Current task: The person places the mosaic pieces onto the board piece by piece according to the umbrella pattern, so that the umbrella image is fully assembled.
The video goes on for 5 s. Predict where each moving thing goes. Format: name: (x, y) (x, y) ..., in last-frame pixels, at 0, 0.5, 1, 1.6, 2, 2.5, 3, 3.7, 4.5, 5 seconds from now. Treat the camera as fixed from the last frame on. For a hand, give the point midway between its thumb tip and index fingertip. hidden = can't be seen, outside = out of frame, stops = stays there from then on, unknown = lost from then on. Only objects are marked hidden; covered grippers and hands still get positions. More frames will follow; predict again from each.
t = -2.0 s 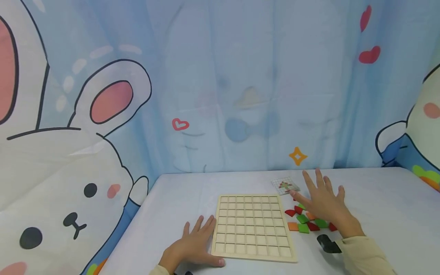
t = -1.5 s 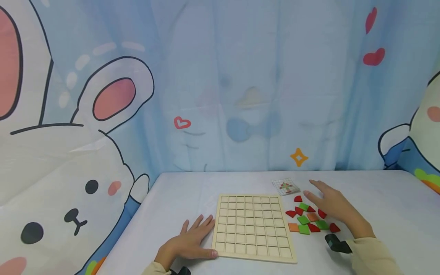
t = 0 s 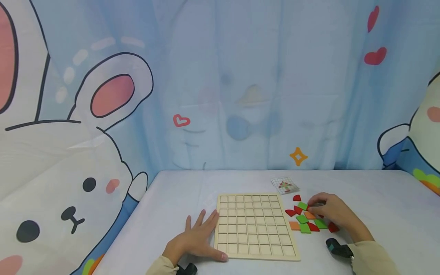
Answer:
red triangle mosaic piece: (309, 208) (309, 207) (303, 201) (281, 197) (263, 198) (253, 200) (250, 205) stops
right hand: (317, 205) (319, 202) (313, 195) (291, 191) (273, 193) (263, 195) (260, 199) (259, 202) (265, 194) (289, 181)

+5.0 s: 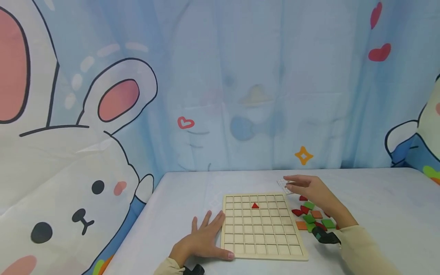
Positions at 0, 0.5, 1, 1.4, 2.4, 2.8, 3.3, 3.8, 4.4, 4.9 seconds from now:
red quarter-circle mosaic piece: (303, 199) (303, 199) (303, 199) (303, 199) (302, 197) (297, 195) (281, 193) (255, 195) (245, 207) (246, 213)
right hand: (294, 181) (315, 180) (315, 187) (313, 192) (310, 195) (306, 194) (290, 191) (265, 194) (255, 206) (257, 211)

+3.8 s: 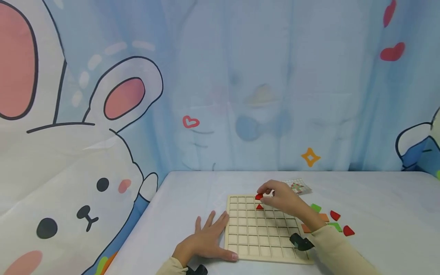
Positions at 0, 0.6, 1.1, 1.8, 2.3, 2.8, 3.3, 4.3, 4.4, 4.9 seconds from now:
red quarter-circle mosaic piece: (259, 196) (250, 208) (251, 214) stops
right hand: (270, 195) (260, 207) (262, 212) (262, 212) (263, 213) (273, 198) (299, 186) (323, 203) stops

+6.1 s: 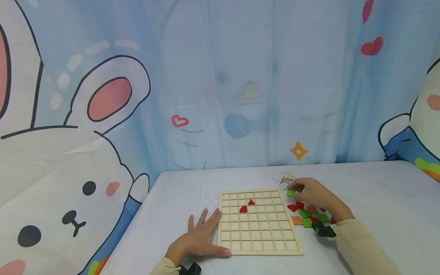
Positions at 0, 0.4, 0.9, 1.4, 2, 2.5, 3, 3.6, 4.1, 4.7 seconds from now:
green square mosaic piece: (291, 193) (282, 192) (265, 198) (256, 204) (252, 207) stops
right hand: (299, 193) (290, 192) (274, 196) (265, 204) (262, 207) (261, 208) (267, 197) (289, 192) (300, 204) (300, 204)

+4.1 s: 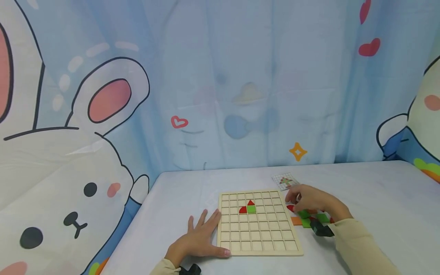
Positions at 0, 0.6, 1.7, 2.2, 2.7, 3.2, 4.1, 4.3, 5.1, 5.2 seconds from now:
red quarter-circle mosaic piece: (291, 208) (291, 205) (291, 200) (285, 195) (276, 196) (265, 201) (260, 206) stops
right hand: (300, 205) (299, 204) (299, 201) (293, 196) (283, 197) (273, 200) (266, 207) (266, 207) (267, 204) (268, 201)

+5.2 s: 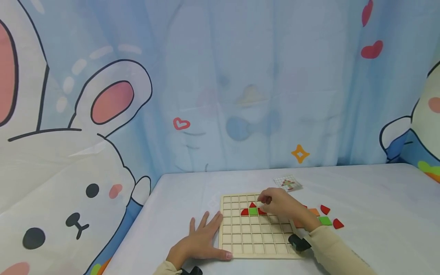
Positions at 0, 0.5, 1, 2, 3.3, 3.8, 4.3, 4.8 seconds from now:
red quarter-circle mosaic piece: (303, 207) (303, 207) (303, 207) (303, 207) (303, 207) (301, 207) (298, 206) (293, 202)
right hand: (270, 204) (276, 191) (295, 189) (317, 193) (308, 203) (310, 205) (308, 205) (303, 202)

